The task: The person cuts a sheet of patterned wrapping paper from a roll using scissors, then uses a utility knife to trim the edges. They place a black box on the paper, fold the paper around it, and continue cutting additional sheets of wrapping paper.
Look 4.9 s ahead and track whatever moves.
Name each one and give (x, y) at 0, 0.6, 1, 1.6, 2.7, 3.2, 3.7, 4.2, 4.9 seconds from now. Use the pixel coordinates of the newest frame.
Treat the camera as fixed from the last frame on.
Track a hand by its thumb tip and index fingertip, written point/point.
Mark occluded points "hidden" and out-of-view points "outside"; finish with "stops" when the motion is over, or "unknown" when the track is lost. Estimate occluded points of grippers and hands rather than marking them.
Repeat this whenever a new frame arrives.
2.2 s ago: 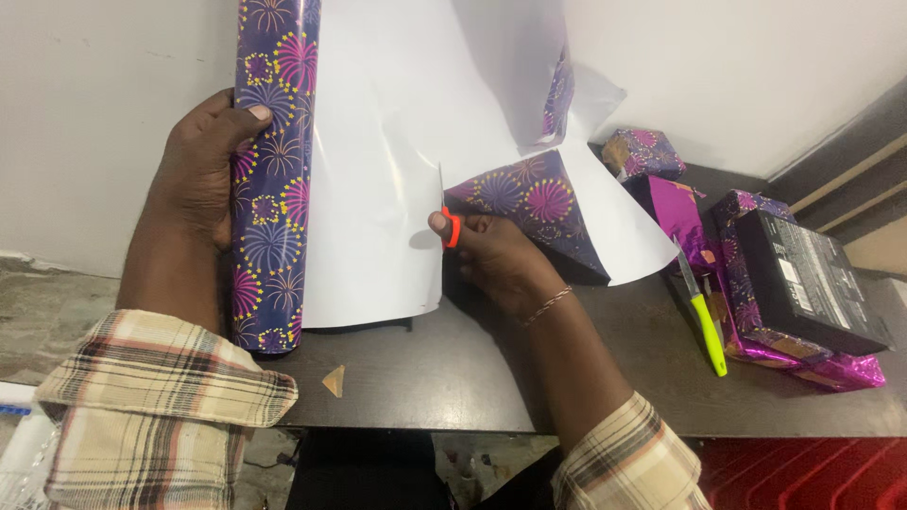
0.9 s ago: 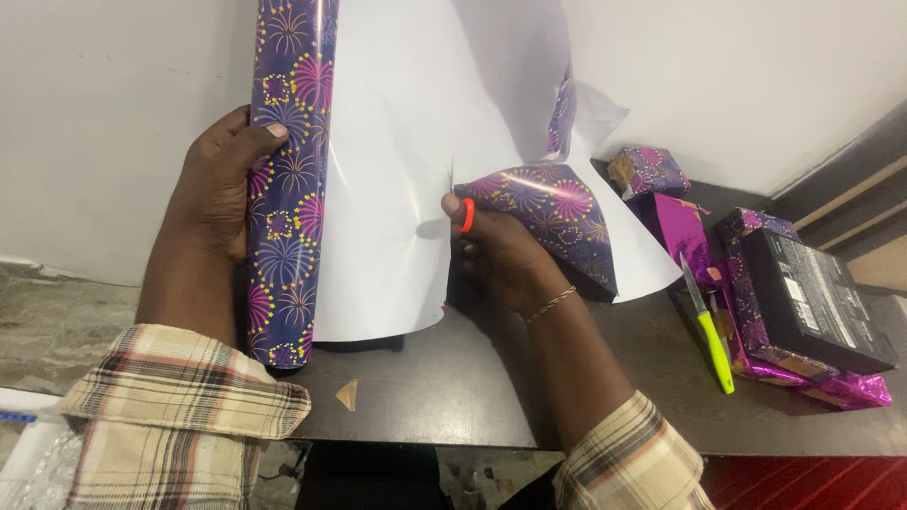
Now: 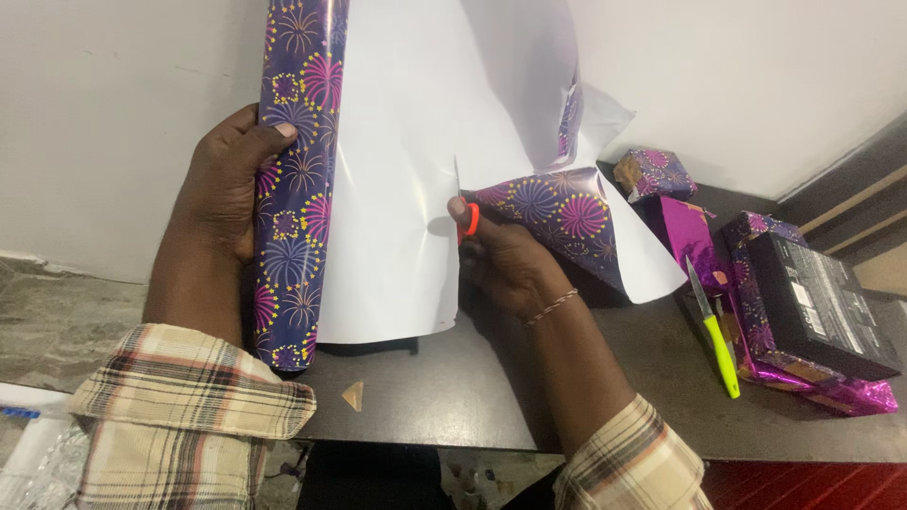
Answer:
purple fireworks wrapping paper roll: (298, 176) (299, 173) (299, 173) (299, 177) (302, 150) (303, 143) (301, 144) (302, 149) (303, 156)
orange-handled scissors: (465, 208) (475, 182) (468, 194) (467, 209) (471, 202) (464, 209) (464, 212) (463, 218) (457, 267)
left hand: (293, 128)/(306, 118) (293, 130)/(308, 119) (294, 130)/(309, 118) (293, 132)/(309, 119) (295, 135)/(313, 121) (295, 132)/(311, 121) (295, 135)/(309, 126) (298, 136)/(312, 125) (296, 147)/(312, 138)
right hand: (454, 203)/(461, 229) (462, 171)/(431, 183) (452, 185)/(437, 196) (456, 208)/(440, 224) (454, 190)/(432, 198) (446, 204)/(433, 217) (446, 205)/(420, 214) (447, 211)/(425, 218) (441, 262)/(420, 283)

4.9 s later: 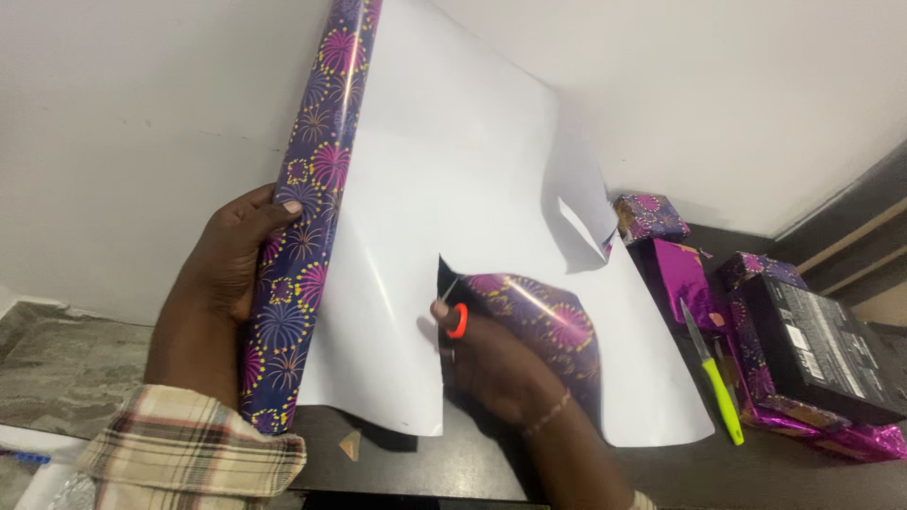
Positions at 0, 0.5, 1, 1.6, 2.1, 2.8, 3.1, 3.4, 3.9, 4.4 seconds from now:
purple fireworks wrapping paper roll: (306, 213) (277, 239) (287, 285) (365, 326) (358, 312) (336, 305) (349, 310) (367, 327) (358, 347) (311, 325)
orange-handled scissors: (453, 312) (446, 494) (654, 423) (624, 419) (608, 416) (615, 418) (618, 419) (620, 427) (609, 458) (371, 431)
left hand: (299, 208)/(314, 197) (268, 251)/(274, 256) (256, 292)/(217, 247) (454, 423)/(433, 386) (372, 329)/(320, 293) (342, 344)/(292, 290) (356, 322)/(310, 319) (376, 354)/(325, 333) (372, 390)/(320, 362) (309, 398)/(253, 348)
right hand: (437, 307)/(419, 327) outside/(419, 450) (629, 425)/(614, 410) (589, 432)/(611, 390) (579, 434)/(616, 377) (592, 440)/(633, 391) (598, 447)/(634, 389) (606, 451)/(636, 389) (586, 474)/(571, 441) (377, 425)/(346, 435)

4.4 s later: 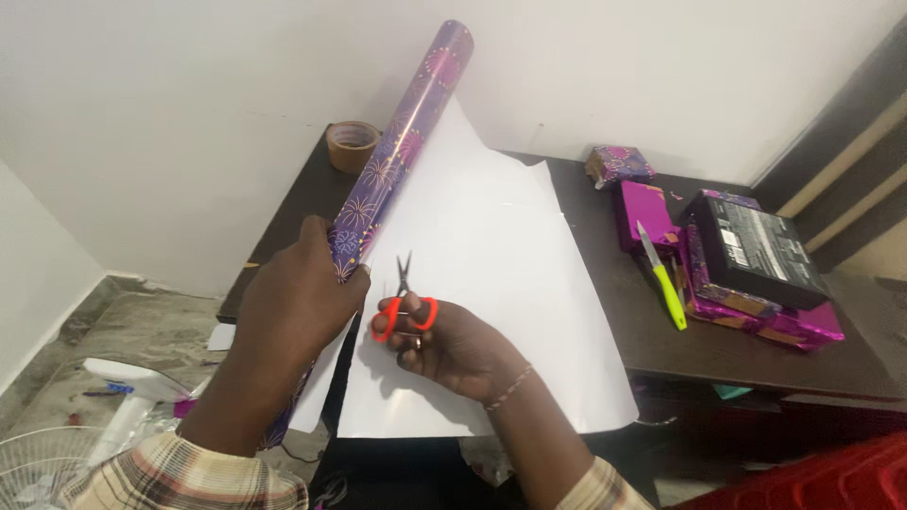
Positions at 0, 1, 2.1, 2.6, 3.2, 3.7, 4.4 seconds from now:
purple fireworks wrapping paper roll: (363, 215) (334, 213) (342, 214) (349, 211) (354, 212) (370, 214) (399, 215)
orange-handled scissors: (404, 302) (359, 287) (370, 272) (375, 266) (390, 252) (398, 257) (425, 250)
left hand: (360, 275)/(323, 241) (341, 257)/(294, 222) (349, 256)/(296, 228) (359, 256)/(305, 227) (370, 259)/(308, 232) (386, 260)/(321, 220) (406, 269)/(334, 222)
right hand: (408, 291)/(386, 310) (353, 285)/(346, 298) (373, 264)/(360, 285) (380, 264)/(351, 271) (410, 243)/(379, 268) (408, 255)/(372, 265) (441, 250)/(403, 263)

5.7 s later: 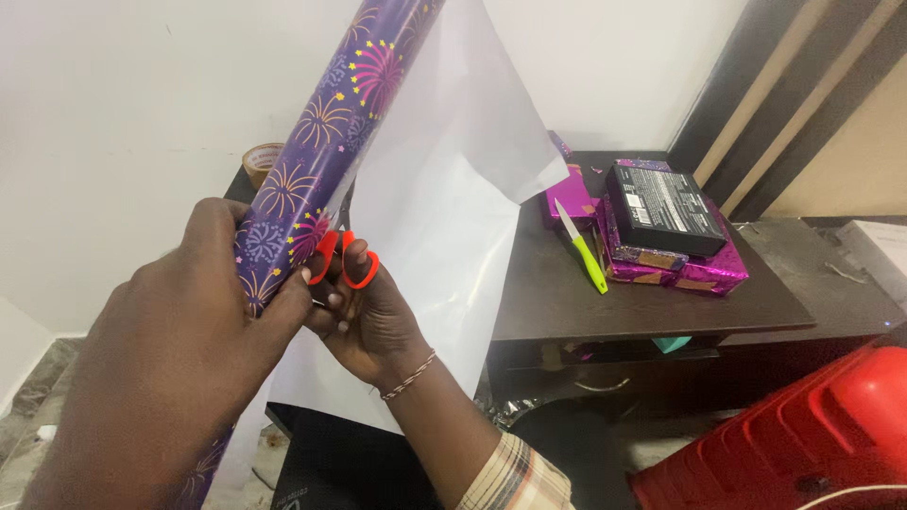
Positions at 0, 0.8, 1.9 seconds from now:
purple fireworks wrapping paper roll: (285, 229) (293, 232) (309, 236)
orange-handled scissors: (343, 246) (352, 241) (369, 232)
left hand: (296, 288)/(222, 254) (306, 292)/(236, 251) (315, 301)/(247, 255)
right hand: (371, 238)/(323, 258) (375, 231)/(339, 242) (393, 221)/(354, 237)

